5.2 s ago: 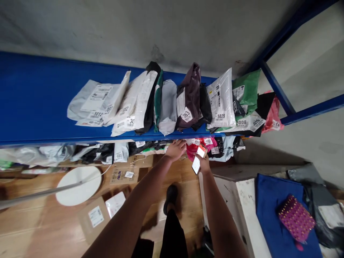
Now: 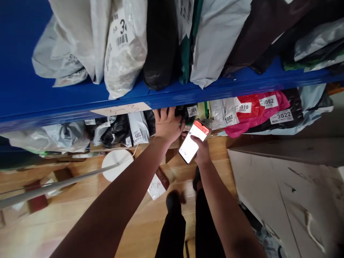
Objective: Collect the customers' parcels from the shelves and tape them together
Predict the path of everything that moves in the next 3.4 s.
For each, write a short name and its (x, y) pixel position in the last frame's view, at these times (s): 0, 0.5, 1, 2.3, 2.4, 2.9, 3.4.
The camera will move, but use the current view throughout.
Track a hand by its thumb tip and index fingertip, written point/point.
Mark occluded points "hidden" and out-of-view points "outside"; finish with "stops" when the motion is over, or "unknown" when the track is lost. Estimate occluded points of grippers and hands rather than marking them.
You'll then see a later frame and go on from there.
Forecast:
smartphone: (193, 141) (199, 141) (200, 142) (186, 137) (185, 136) (177, 130) (170, 125)
left hand: (184, 121)/(181, 120) (184, 120)/(184, 113) (186, 119)/(186, 112) (176, 127)/(177, 117) (168, 121)/(160, 110) (150, 118)/(152, 117) (158, 120)/(162, 115)
right hand: (190, 136)/(193, 128) (203, 133)/(200, 125) (204, 132)/(199, 126) (185, 131)/(183, 118) (184, 130)/(184, 115) unknown

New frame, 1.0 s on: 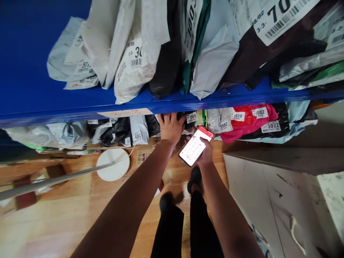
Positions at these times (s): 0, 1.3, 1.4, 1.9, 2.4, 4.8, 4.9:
smartphone: (196, 146) (183, 142) (183, 140) (175, 134) (169, 129) hidden hidden
left hand: (184, 124)/(185, 117) (174, 131)/(176, 121) (167, 125)/(160, 114) (150, 122)/(152, 121) (158, 124)/(162, 118) unknown
right hand: (200, 137)/(196, 131) (183, 136)/(182, 123) (181, 135)/(183, 121) unknown

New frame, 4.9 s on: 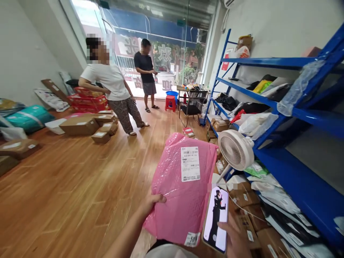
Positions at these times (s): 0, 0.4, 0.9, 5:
smartphone: (216, 219) (172, 171) (169, 160) (140, 146)
pink bubble mailer with white labels: (181, 189) (149, 165) (145, 158) (129, 156)
left hand: (163, 199)/(167, 187) (134, 174)/(138, 166) (132, 167)/(136, 159) (121, 163)/(120, 160)
right hand: (212, 215)/(217, 197) (177, 167)/(177, 161) (167, 159)/(174, 153) (143, 137)/(144, 139)

